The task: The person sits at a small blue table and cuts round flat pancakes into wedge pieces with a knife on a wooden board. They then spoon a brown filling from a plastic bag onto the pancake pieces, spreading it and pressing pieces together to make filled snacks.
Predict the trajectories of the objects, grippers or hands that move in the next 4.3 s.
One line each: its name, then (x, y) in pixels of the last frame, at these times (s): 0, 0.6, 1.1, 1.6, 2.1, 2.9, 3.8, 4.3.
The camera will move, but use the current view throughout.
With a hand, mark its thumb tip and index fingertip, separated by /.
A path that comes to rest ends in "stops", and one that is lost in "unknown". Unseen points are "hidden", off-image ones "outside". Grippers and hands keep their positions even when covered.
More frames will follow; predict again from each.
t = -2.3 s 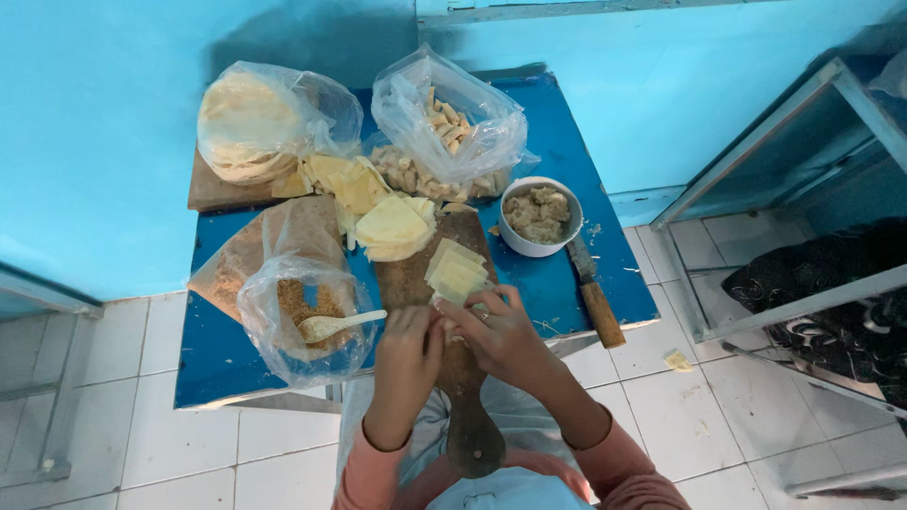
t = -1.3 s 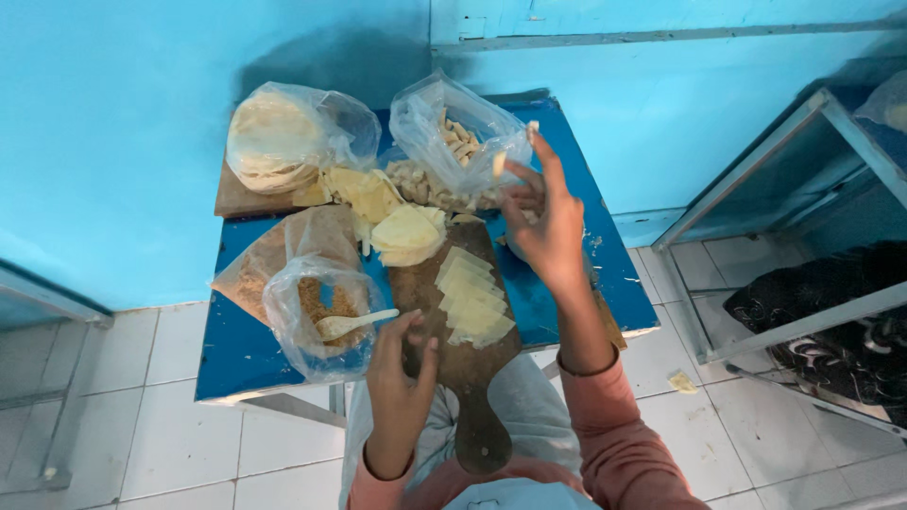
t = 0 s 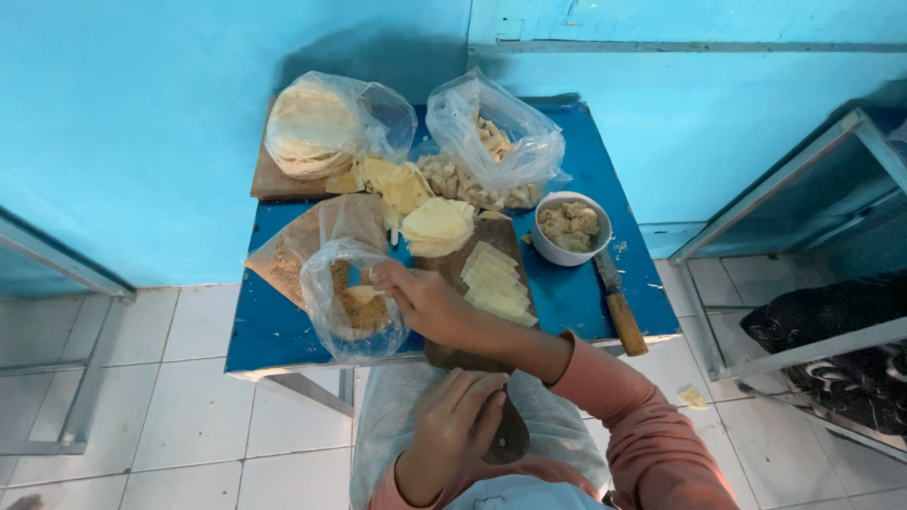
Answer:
white plastic spoon: (368, 293) (396, 293) (522, 305) (507, 332) (498, 336) (497, 336) (391, 300) (359, 304)
pale yellow pancake wedge: (503, 312) (503, 312) (503, 312) (491, 331) stops
left hand: (498, 399)/(500, 380) (480, 385)/(481, 373) (474, 339)/(458, 322) (448, 353)/(443, 353) (460, 342)/(449, 330) (452, 346)/(454, 343) (450, 363)/(457, 349) (463, 358)/(469, 344)
right hand: (392, 290)/(378, 269) (429, 278)/(425, 256) (565, 303)/(574, 285) (548, 332)/(557, 314) (532, 344)/(541, 334) (539, 348)/(549, 340) (442, 303)/(430, 279) (506, 358)/(515, 322)

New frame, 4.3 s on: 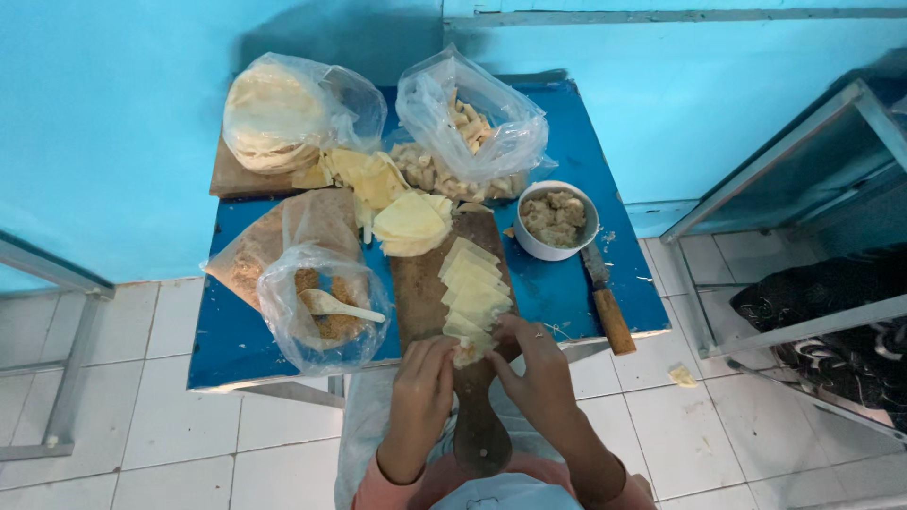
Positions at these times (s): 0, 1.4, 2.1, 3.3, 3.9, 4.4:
pale yellow pancake wedge: (469, 347) (460, 343) (459, 347) (452, 339) (449, 330) (447, 325)
left hand: (448, 356)/(454, 342) (450, 359)/(450, 337) (454, 370)/(452, 349) (448, 357)/(451, 342) (441, 337)/(444, 329) (438, 336)/(439, 327)
right hand: (493, 354)/(501, 318) (461, 367)/(475, 334) (474, 360)/(473, 326) (464, 350)/(454, 315) (460, 339)/(452, 303) (461, 332)/(447, 303)

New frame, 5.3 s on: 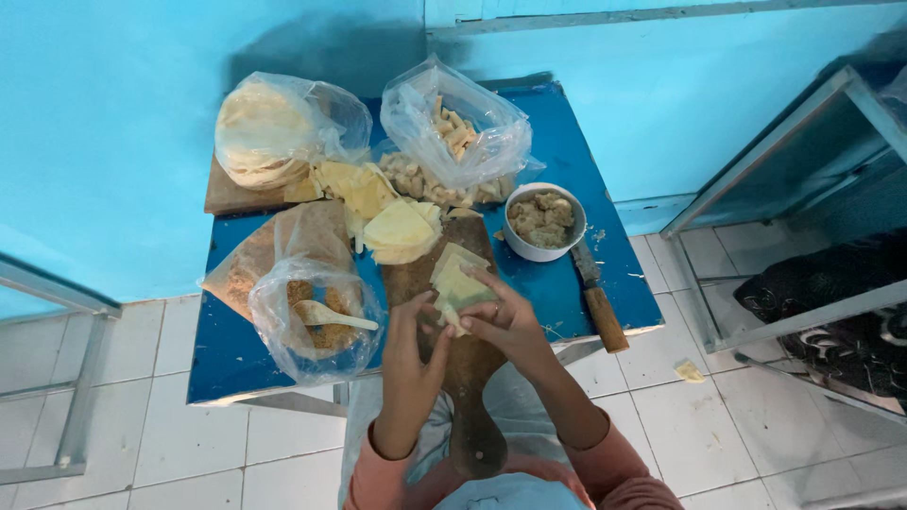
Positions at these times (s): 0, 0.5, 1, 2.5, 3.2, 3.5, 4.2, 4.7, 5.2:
white plastic spoon: (330, 316) (330, 316) (330, 316) (337, 307) (344, 299) (339, 301) (419, 288) (505, 301) (488, 323)
pale yellow pancake wedge: (449, 316) (477, 201) hidden hidden hidden hidden hidden hidden hidden
pale yellow pancake wedge: (468, 312) (468, 312) (468, 312) (468, 312) (468, 312) (468, 312) (468, 312) (468, 312) (457, 330)
left hand: (450, 328)/(430, 295) (434, 343)/(420, 311) (440, 359)/(430, 332) (383, 367)/(377, 356) (354, 374)/(347, 364) (345, 372)/(338, 365) (392, 353)/(389, 341) (451, 318)/(442, 317) (438, 339)/(426, 324)
right hand: (464, 323)/(467, 270) (482, 210)/(502, 150) (412, 217)/(400, 177) (383, 324)/(350, 288) (365, 291)/(363, 277) (356, 291)/(357, 277) (463, 277)/(479, 255) (546, 304)/(569, 295) (530, 325)/(551, 316)

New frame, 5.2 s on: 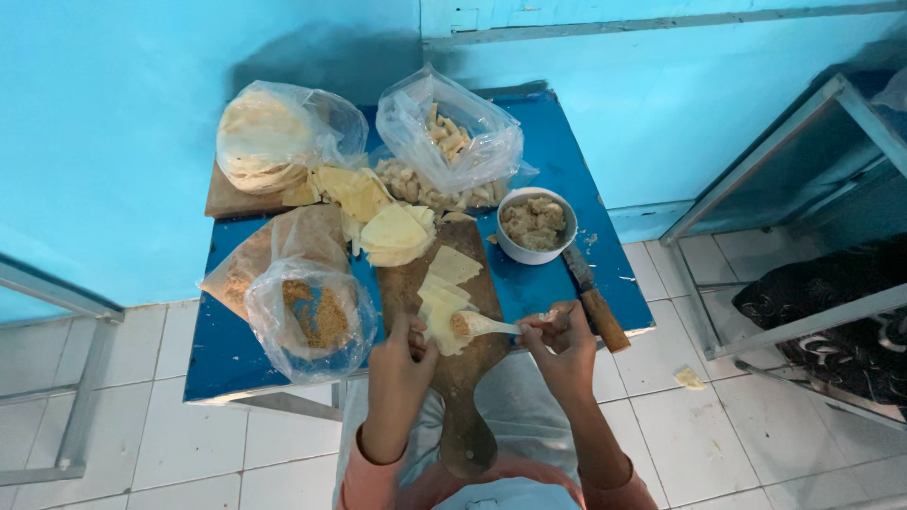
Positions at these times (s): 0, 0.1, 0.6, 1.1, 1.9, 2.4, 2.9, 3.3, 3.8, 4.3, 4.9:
white plastic spoon: (483, 326) (482, 325) (473, 323) (436, 306) (320, 311) stops
left hand: (434, 342)/(422, 327) (436, 344)/(422, 325) (432, 335)/(422, 324) (434, 342)/(438, 332) (447, 343)/(447, 334) (446, 348)/(449, 334) (446, 345)/(444, 329) (446, 348)/(448, 337) (448, 354)/(448, 336) (442, 341)/(443, 334) (442, 339)/(443, 331)
right hand: (526, 328)/(547, 319) (523, 330)/(544, 322) (514, 338)/(538, 335) (487, 299)/(508, 286) (479, 331)/(495, 313) (476, 327)/(495, 310) (464, 342)/(478, 324) (471, 360)/(476, 326) (469, 346)/(473, 319) (468, 338)/(463, 309) (456, 332)/(448, 302)

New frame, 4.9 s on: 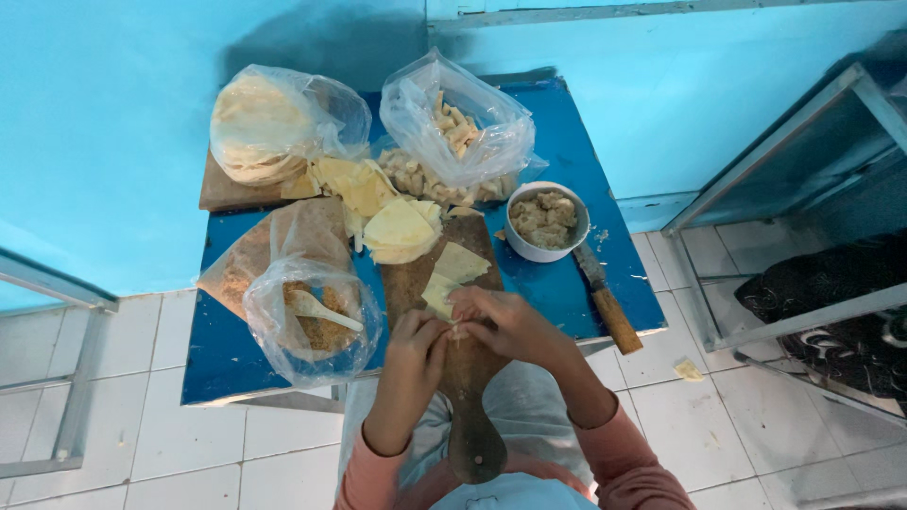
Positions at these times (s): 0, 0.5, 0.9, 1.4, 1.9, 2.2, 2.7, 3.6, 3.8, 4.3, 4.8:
white plastic spoon: (320, 310) (320, 310) (320, 310) (320, 310) (320, 310) (320, 310) (320, 310) (339, 285) (334, 293) (360, 307) (448, 291)
pale yellow pancake wedge: (456, 327) (450, 323) (445, 314) (435, 290) (450, 313) (454, 313) hidden hidden hidden hidden hidden
left hand: (445, 336)/(446, 327) (442, 327)/(440, 321) (437, 324)/(436, 316) (431, 322)/(423, 295) (453, 323)/(428, 293) (448, 327)/(422, 296) (402, 342)/(378, 318) (314, 365)/(301, 355) (313, 366)/(299, 356) (316, 363)/(302, 355) (419, 337)/(408, 322)
right hand: (460, 329)/(451, 298) (455, 334)/(451, 308) (457, 316)/(446, 299) (449, 306)/(438, 279) (466, 318)/(461, 274) (471, 318)/(459, 267) (485, 166)/(497, 115) (372, 290)/(357, 274) (373, 300)/(361, 286) (392, 289)/(393, 267) (496, 289)/(508, 267)

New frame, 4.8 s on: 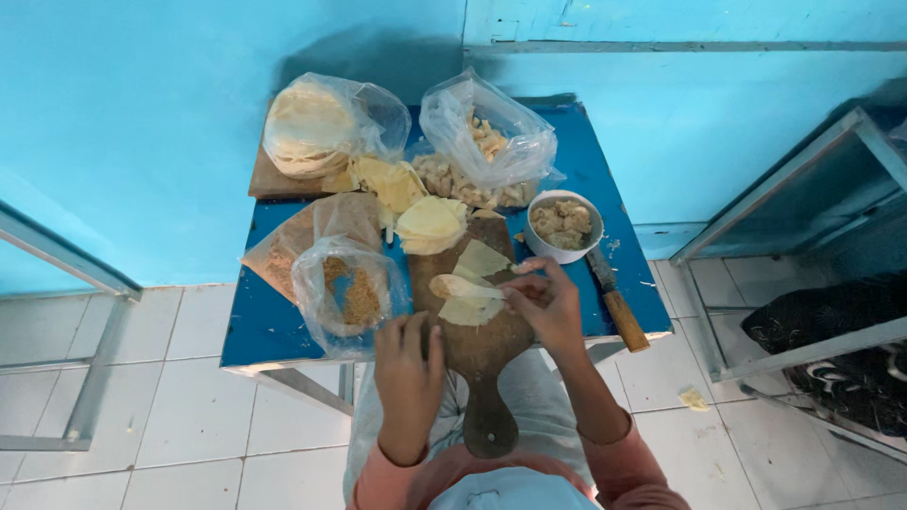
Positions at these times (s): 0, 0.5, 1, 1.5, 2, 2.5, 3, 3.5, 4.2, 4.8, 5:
white plastic spoon: (465, 289) (501, 306) (483, 330) (477, 330) (480, 320) (353, 287) stops
pale yellow pancake wedge: (469, 306) (471, 299) (462, 327) (460, 327) (460, 328) (460, 326) (460, 322) (451, 312) stops
left hand: (435, 330)/(425, 315) (454, 314)/(443, 313) (441, 347)/(427, 325) (430, 338)/(423, 330) (425, 342)/(423, 327) (441, 342)/(439, 328) (448, 347)/(448, 338) (450, 347)/(445, 325) (451, 361)/(440, 316) (445, 336)/(436, 305) (446, 346)/(439, 314)
right hand: (509, 294)/(522, 274) (541, 310)/(555, 297) (524, 332)/(537, 314) (518, 348)/(528, 342) (519, 334)/(531, 326) (483, 316)/(491, 279) (487, 345)/(496, 302) (460, 351)/(466, 313) (467, 349)/(468, 306) (463, 344)/(455, 307) (461, 350)/(456, 309)

